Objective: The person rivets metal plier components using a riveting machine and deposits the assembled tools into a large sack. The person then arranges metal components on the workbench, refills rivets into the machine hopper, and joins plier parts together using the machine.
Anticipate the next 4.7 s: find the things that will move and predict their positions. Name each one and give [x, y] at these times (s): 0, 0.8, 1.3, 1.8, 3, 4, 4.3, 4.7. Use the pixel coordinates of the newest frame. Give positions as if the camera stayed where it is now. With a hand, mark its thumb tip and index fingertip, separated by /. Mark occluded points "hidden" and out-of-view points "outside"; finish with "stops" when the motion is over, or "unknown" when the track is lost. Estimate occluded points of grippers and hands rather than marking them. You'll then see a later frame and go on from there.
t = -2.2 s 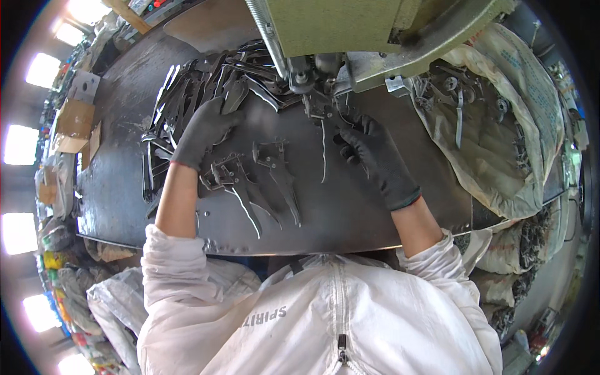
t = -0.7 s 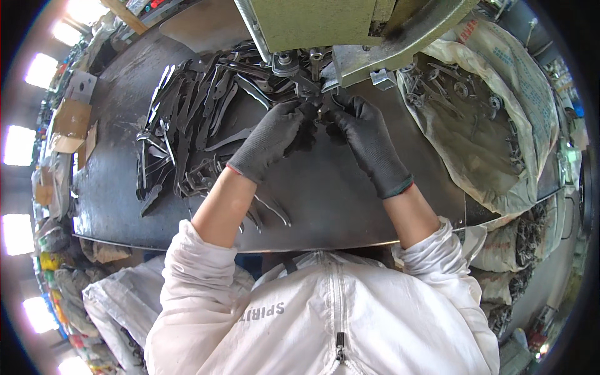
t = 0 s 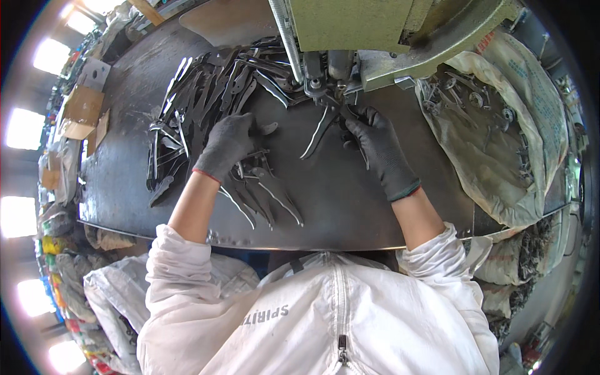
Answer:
steel plier handle: [319, 133] hidden hidden [316, 162] stops
metal plier body with jaw: [345, 114] [357, 135] hidden hidden [286, 181] stops
steel plier handle: [260, 130] [342, 119] [308, 126] [323, 115] [331, 144] hidden hidden hidden
metal plier body with jaw: hidden hidden [463, 94] [354, 101] [344, 118] hidden hidden hidden
steel plier handle: hidden hidden hidden hidden [254, 107] [322, 110] stops
metal plier body with jaw: hidden hidden hidden hidden hidden [393, 101] [346, 97] [341, 105]
left hand: [254, 136]/[251, 127] [332, 126]/[338, 125] [306, 129]/[310, 135] [322, 115]/[326, 109] [265, 116]/[262, 114] [323, 115]/[327, 118] [323, 107]/[330, 108] [316, 114]/[323, 114]
right hand: [347, 119]/[345, 111] [345, 125]/[341, 125] [455, 106]/[456, 95] [360, 101]/[355, 98] [351, 123]/[349, 123] [400, 110]/[394, 101] [350, 111]/[346, 106] [350, 124]/[347, 112]

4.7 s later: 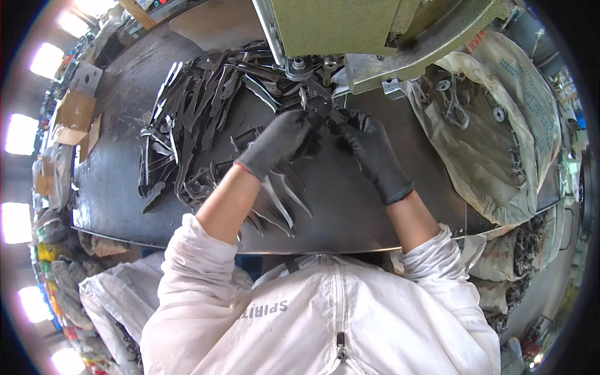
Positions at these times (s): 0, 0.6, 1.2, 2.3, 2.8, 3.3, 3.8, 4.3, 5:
steel plier handle: [312, 117] [304, 142] [287, 182] [287, 182] [287, 182] [287, 182] hidden hidden hidden
metal plier body with jaw: [331, 109] [332, 110] [346, 128] hidden [272, 157] [272, 157] hidden hidden hidden
steel plier handle: hidden [239, 81] [336, 134] [317, 119] [310, 134] [314, 141] [313, 136] [311, 147] [309, 165]
metal plier body with jaw: hidden hidden hidden [358, 100] [335, 111] [330, 105] [353, 116] [323, 147] [323, 147]
steel plier handle: hidden hidden hidden hidden hidden [235, 68] [280, 131] [296, 117] [313, 110]
metal plier body with jaw: hidden hidden hidden hidden hidden hidden hidden [425, 95] [335, 99]
left hand: [306, 118]/[313, 117] [247, 100]/[241, 86] [310, 143]/[309, 132] [313, 119]/[321, 125] [283, 94]/[277, 89] [248, 74]/[237, 56] [295, 160]/[297, 139] [302, 120]/[305, 128] [314, 116]/[319, 112]
right hand: [341, 127]/[337, 115] [342, 129]/[336, 118] [346, 127]/[343, 115] [346, 105]/[340, 107] [337, 117]/[334, 118] [335, 118]/[331, 118] [336, 130]/[332, 127] [429, 114]/[424, 97] [338, 115]/[334, 106]

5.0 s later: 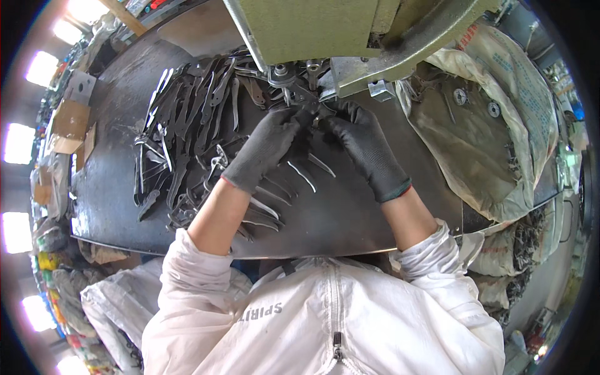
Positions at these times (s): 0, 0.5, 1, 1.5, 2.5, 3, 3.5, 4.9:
steel plier handle: [302, 114] [302, 118] [294, 142] [315, 153] [282, 189] [282, 189] [282, 189] hidden
metal plier body with jaw: [321, 103] [315, 109] [320, 116] [328, 124] [294, 172] [294, 172] [294, 172] hidden
steel plier handle: hidden hidden hidden [205, 97] [300, 117] [301, 118] [299, 138] hidden
metal plier body with jaw: hidden hidden hidden hidden [352, 104] [321, 111] [327, 118] hidden
steel plier handle: hidden hidden hidden hidden hidden hidden [238, 93] [310, 126]
left hand: [303, 121]/[308, 116] [299, 127]/[304, 119] [238, 95]/[227, 83] [218, 104]/[221, 111] [295, 124]/[299, 127] [293, 123]/[293, 120] [245, 94]/[242, 87] [301, 141]/[304, 138]
right hand: [326, 118]/[322, 109] [327, 118]/[324, 113] [327, 127]/[324, 118] [333, 137]/[330, 127] [359, 105]/[355, 103] [329, 125]/[323, 119] [326, 121]/[325, 116] [443, 94]/[443, 78]

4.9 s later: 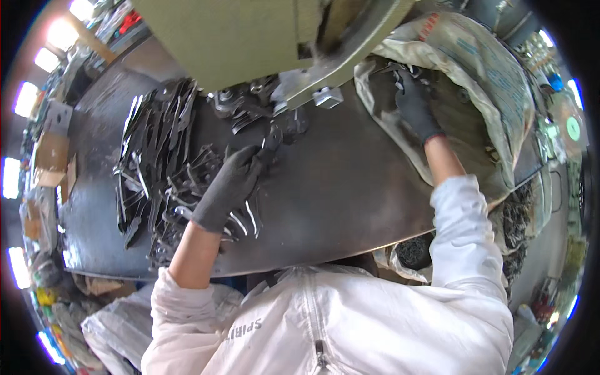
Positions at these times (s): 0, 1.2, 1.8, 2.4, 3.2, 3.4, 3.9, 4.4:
steel plier handle: [270, 141] [258, 139] [250, 154] [266, 166] [279, 183] [279, 183] hidden hidden
metal plier body with jaw: [398, 77] [281, 127] [280, 122] [285, 134] [281, 172] stops
steel plier handle: hidden hidden hidden [166, 123] [262, 142] [252, 140] [260, 137] [258, 159]
metal plier body with jaw: hidden [364, 95] [364, 95] [364, 95] [384, 89] [334, 116] [270, 132] [273, 136]
left hand: [263, 157]/[267, 153] [260, 146]/[264, 140] [185, 130]/[176, 123] [168, 120]/[176, 114] [263, 150]/[268, 150] [253, 147]/[256, 147] [265, 143]/[269, 144] [182, 150]/[179, 147]
right hand: [405, 88]/[404, 72] [284, 137]/[280, 130] [290, 137]/[287, 130] [291, 149]/[288, 140] [367, 105]/[374, 104] [341, 114]/[338, 110] [289, 142]/[284, 129] [287, 143]/[285, 132]

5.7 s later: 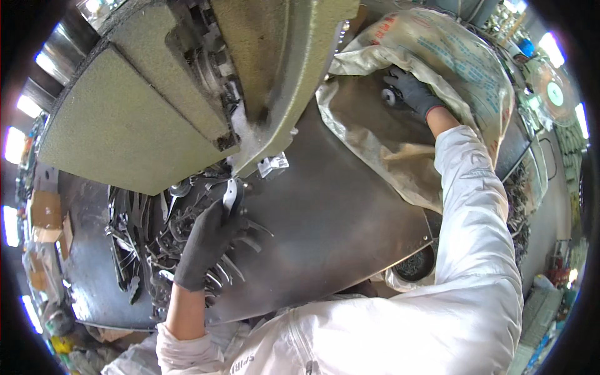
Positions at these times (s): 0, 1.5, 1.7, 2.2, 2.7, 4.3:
steel plier handle: [229, 197] [231, 213] [230, 220] [248, 223] hidden hidden
metal plier body with disc jaw: [389, 96] [238, 189] [235, 195] [247, 197] hidden hidden
steel plier handle: hidden hidden [161, 164] [176, 209] [217, 204] [211, 200]
left hand: [232, 216]/[233, 213] [172, 193]/[170, 188] [162, 181]/[159, 173] [180, 224]/[180, 211] [228, 223]/[224, 203] [217, 215]/[212, 205]
right hand: [390, 79]/[387, 68] [247, 189]/[247, 184] [244, 191]/[241, 186] [256, 198]/[250, 199] [328, 107]/[336, 97] [400, 82]/[401, 75]

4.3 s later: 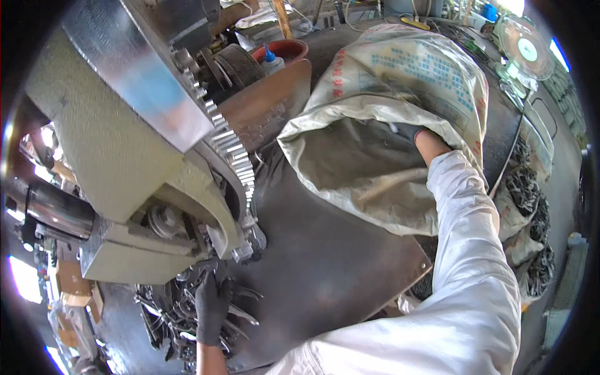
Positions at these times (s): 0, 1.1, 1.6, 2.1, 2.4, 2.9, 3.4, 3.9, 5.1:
steel plier handle: [220, 272] [219, 270] [221, 270] [219, 271] [223, 269] [242, 277] [219, 278] [228, 276] [238, 284]
large woven white sack: [389, 127] [410, 127] [401, 136] [390, 147] stops
bunch of metal plier bodies: hidden [431, 126] [409, 147] [379, 172] [336, 186] [319, 201] stops
metal plier body with jaw: hidden hidden hidden hidden hidden hidden [312, 178] [256, 248] [242, 259]
left hand: [227, 284]/[222, 275] [229, 283]/[223, 278] [228, 280]/[220, 276] [228, 283]/[221, 275] [232, 280]/[225, 273] [251, 290]/[248, 291] [230, 288]/[230, 287] [227, 277]/[240, 273] [168, 268]/[166, 265]
right hand: [372, 116]/[373, 107] [464, 107]/[458, 112] unknown

